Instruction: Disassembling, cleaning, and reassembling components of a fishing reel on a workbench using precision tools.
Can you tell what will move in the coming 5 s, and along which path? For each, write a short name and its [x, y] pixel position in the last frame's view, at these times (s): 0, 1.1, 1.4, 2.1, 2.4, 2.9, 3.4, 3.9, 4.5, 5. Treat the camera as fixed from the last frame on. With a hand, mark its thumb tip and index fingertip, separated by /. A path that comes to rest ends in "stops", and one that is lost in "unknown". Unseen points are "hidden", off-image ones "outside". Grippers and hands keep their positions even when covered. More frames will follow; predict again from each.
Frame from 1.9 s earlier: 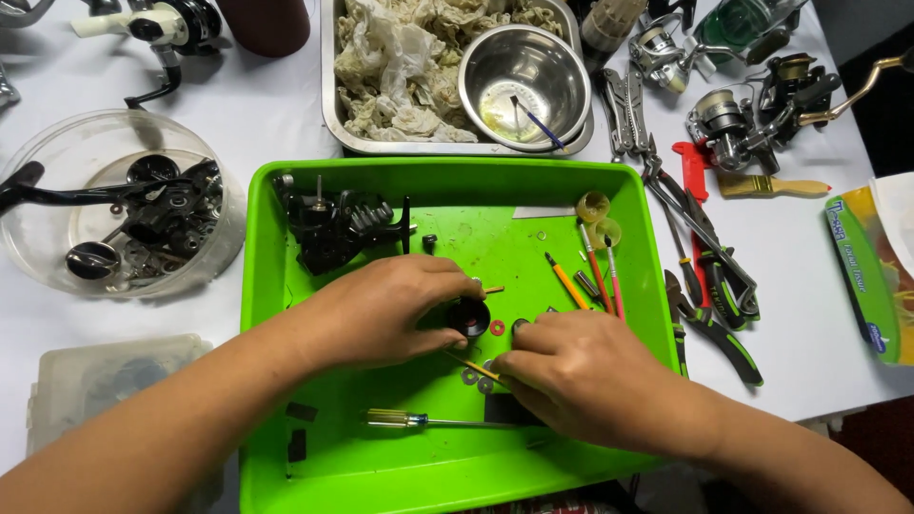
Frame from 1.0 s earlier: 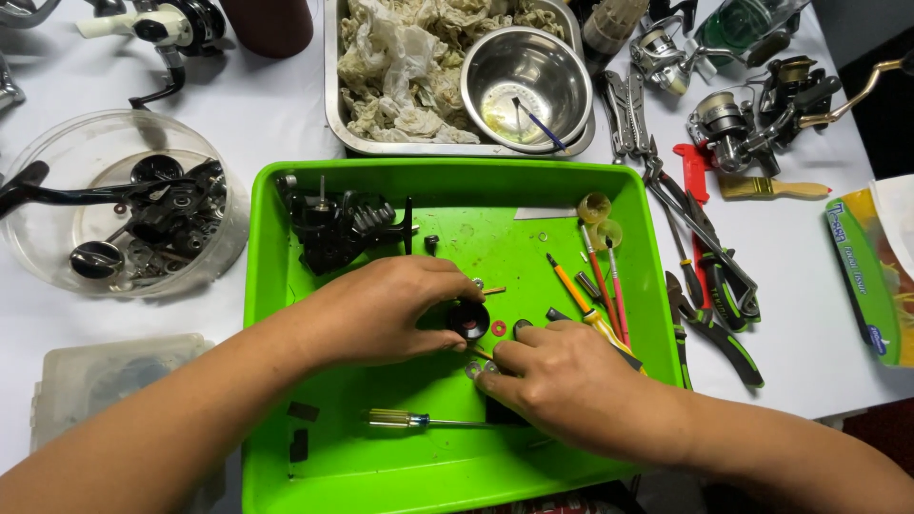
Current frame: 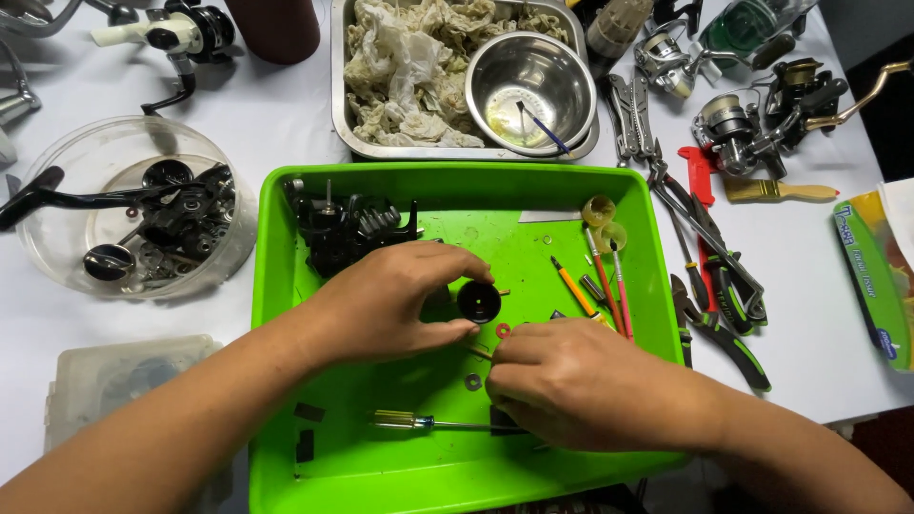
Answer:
red fiber washer: [503, 330] [503, 330] [503, 330] [503, 330] [502, 323] [500, 310] hidden hidden [475, 304] [476, 304]
right hand: [504, 389]/[522, 394] [485, 310]/[477, 306] [493, 301]/[490, 301] [522, 328]/[521, 318] [508, 338]/[519, 333] [510, 310]/[510, 310] [488, 302]/[490, 307] [500, 313]/[488, 313] [497, 376]/[498, 378] [493, 379]/[482, 375]

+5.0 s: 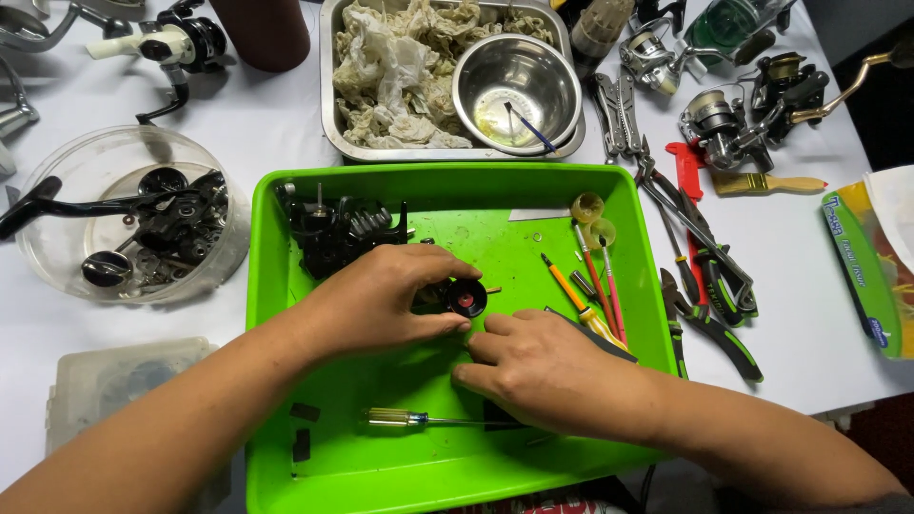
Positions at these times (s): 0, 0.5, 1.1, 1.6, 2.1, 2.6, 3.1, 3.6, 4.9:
gray metal washer: [468, 377] [470, 376] [484, 323] [469, 300] hidden hidden hidden hidden [462, 283]
left hand: [463, 325]/[479, 275] [466, 325]/[479, 275] [467, 330]/[479, 281] [462, 327]/[472, 287] [461, 327]/[470, 285] [461, 326]/[471, 285] [460, 334]/[466, 293] [461, 331]/[464, 288] [468, 306]/[464, 267]
right hand: [486, 375]/[474, 372] [480, 376]/[488, 368] [490, 334]/[486, 324] [482, 300]/[470, 296] [476, 307]/[466, 309] [475, 311]/[462, 312] [479, 303]/[467, 307] [480, 304]/[468, 300] [516, 284]/[500, 270]

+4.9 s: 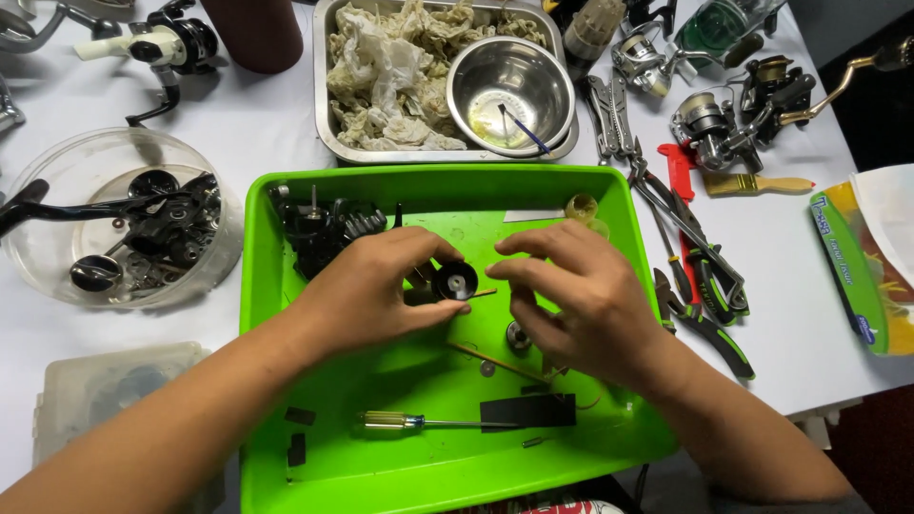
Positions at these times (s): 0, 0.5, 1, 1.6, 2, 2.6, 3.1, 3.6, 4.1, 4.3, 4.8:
black reel spool: [451, 281] [411, 208] [400, 194] [398, 198] [389, 206] [386, 210] [385, 197] [364, 178] [379, 186] [374, 183] [381, 189]
gray metal washer: [457, 284] [415, 210] [403, 196] [398, 201] [387, 209] [385, 214] [382, 201] [361, 181] [378, 190] [373, 186] [380, 194]
round black and silver drag knob: [518, 337] [522, 339] [547, 316] [520, 360] stops
small gray sandpaper strip: hidden [403, 300] [403, 300] [403, 300] [403, 300] [403, 300] [403, 300] [403, 300] [405, 293] [440, 257] [490, 253]
left hand: [462, 307]/[459, 268] [427, 232]/[423, 186] [417, 219]/[406, 167] [410, 226]/[402, 174] [398, 236]/[386, 180] [398, 237]/[383, 184] [394, 227]/[379, 172] [376, 205]/[360, 148] [393, 213]/[379, 154] [389, 209]/[376, 152] [398, 216]/[385, 157]
right hand: [510, 285]/[494, 271] [523, 359]/[517, 325] [550, 341]/[544, 314] [573, 144]/[572, 128] [552, 97]/[567, 70] [564, 75]/[564, 48] [549, 82]/[553, 61] [463, 230]/[472, 225] [438, 299]/[453, 290] [466, 264]/[475, 261] [512, 333]/[507, 314]

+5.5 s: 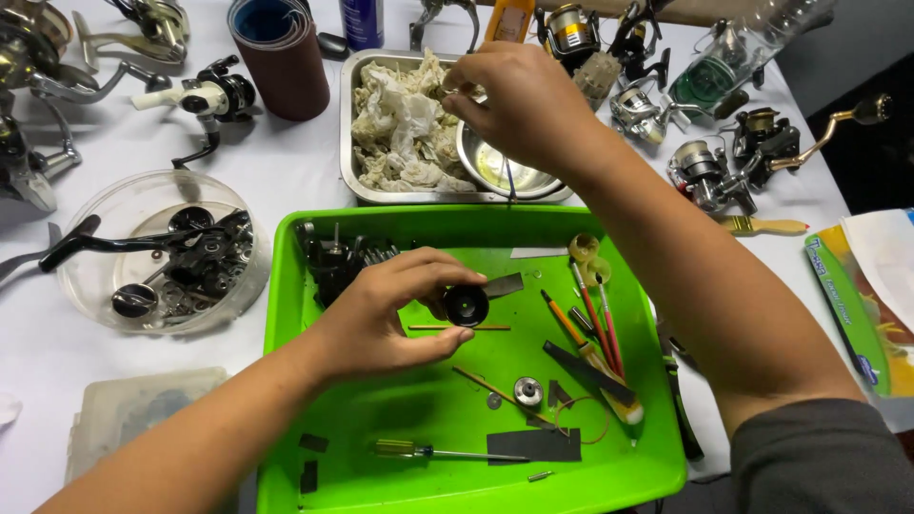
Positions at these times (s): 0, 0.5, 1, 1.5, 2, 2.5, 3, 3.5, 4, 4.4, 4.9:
black reel spool: [464, 304] [461, 301] [457, 295] [464, 299] [464, 302] [468, 312] [468, 325] [463, 298] [454, 283] [436, 256] [439, 266]
gray metal washer: [494, 401] [494, 401] [494, 401] [494, 397] [498, 364] [503, 330] [483, 313] [464, 298] [452, 280] [433, 254] [440, 261]
left hand: [466, 332]/[482, 284] [463, 331]/[479, 279] [464, 322]/[476, 273] [469, 326]/[480, 279] [468, 328]/[481, 281] [472, 340]/[488, 295] [476, 353]/[488, 313] [469, 323]/[477, 273] [462, 313]/[466, 255] [453, 285]/[451, 225] [459, 292]/[458, 245]
right hand: [446, 102]/[453, 94] [428, 91]/[436, 102] [428, 89]/[438, 68] [513, 406]/[503, 403] [511, 394]/[507, 395] [504, 338]/[513, 330] [490, 322]/[485, 314] [539, 314]/[511, 307] [571, 373]/[555, 367] [565, 371]/[549, 360] [496, 386]/[517, 392]

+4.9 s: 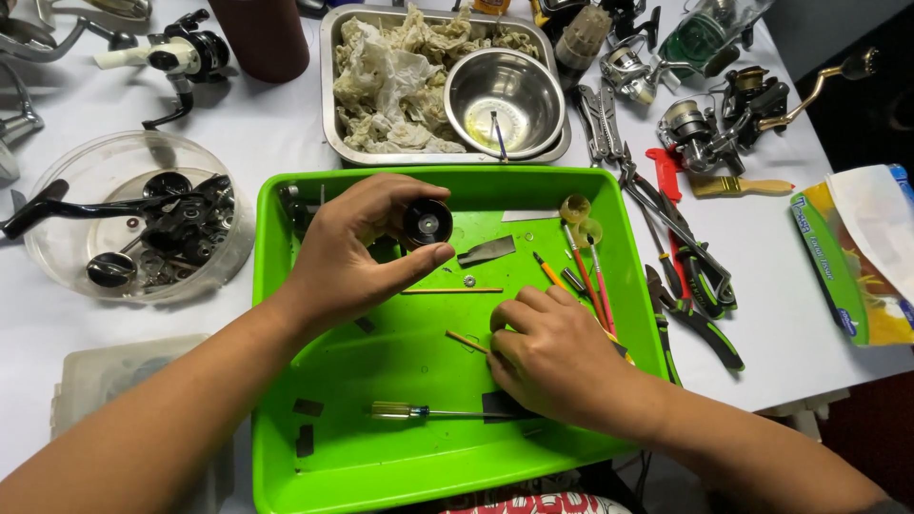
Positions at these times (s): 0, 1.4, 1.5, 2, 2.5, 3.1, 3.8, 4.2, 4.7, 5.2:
black reel spool: [426, 223] [428, 226] [428, 226] [429, 226] [432, 230] [448, 268] [437, 275] [425, 263] [457, 272] [446, 280]
gray metal washer: [427, 224] [428, 227] [428, 227] [430, 227] [433, 231] [455, 268] [442, 275] [426, 263] [461, 272] hidden
thin wire retaining clip: hidden hidden hidden hidden hidden [459, 260] [447, 259] [457, 253] [470, 244] hidden
left hand: [448, 249]/[445, 201] [451, 252]/[449, 203] [451, 253]/[449, 204] [451, 251]/[449, 202] [452, 258]/[453, 206] [474, 298]/[466, 257] [471, 305]/[460, 264] [469, 288]/[443, 259] [479, 308]/[480, 251] [468, 305]/[471, 257]
right hand: [487, 348]/[508, 353] [464, 347]/[480, 330] [471, 347]/[481, 328] [467, 346]/[468, 336] [473, 336]/[476, 345] [463, 267]/[456, 261] [451, 267]/[451, 259] [473, 243]/[470, 237] [472, 245]/[473, 232] [458, 277]/[453, 262]

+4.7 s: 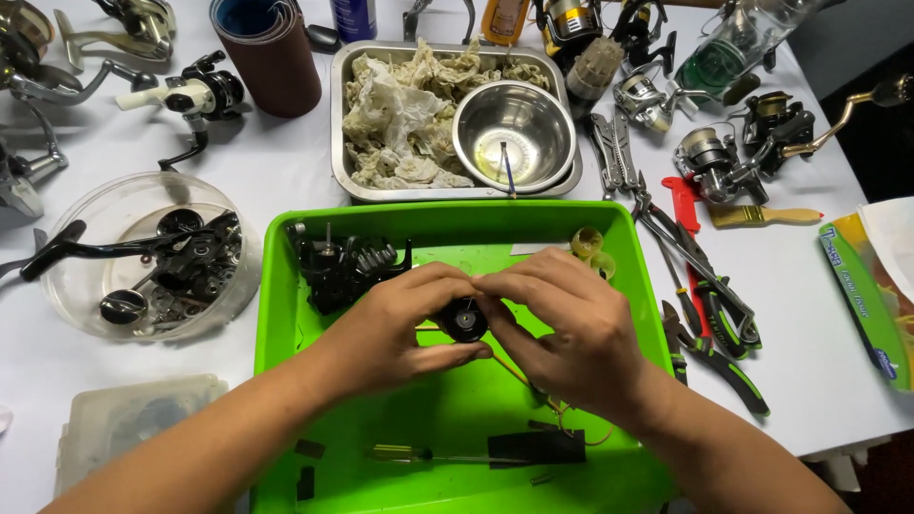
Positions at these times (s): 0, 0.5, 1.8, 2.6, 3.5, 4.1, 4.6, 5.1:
black reel spool: [463, 317] [452, 323] [446, 317] [445, 306] [446, 316] [446, 294] [447, 295] [440, 284]
gray metal washer: [466, 320] hidden hidden hidden hidden [450, 294] [450, 295] [441, 284]
left hand: [485, 355]/[487, 296] [474, 349]/[477, 300] [469, 340]/[455, 302] [469, 306]/[458, 287] [469, 332]/[457, 300] [475, 313]/[458, 274] [472, 319]/[463, 274] [471, 310]/[461, 265]
right hand: [476, 296]/[477, 284] [461, 330]/[456, 313] [464, 327]/[452, 315] [461, 307]/[454, 307] [453, 323]/[450, 321] [491, 291]/[481, 280] [534, 248]/[521, 250] [593, 290]/[580, 245]

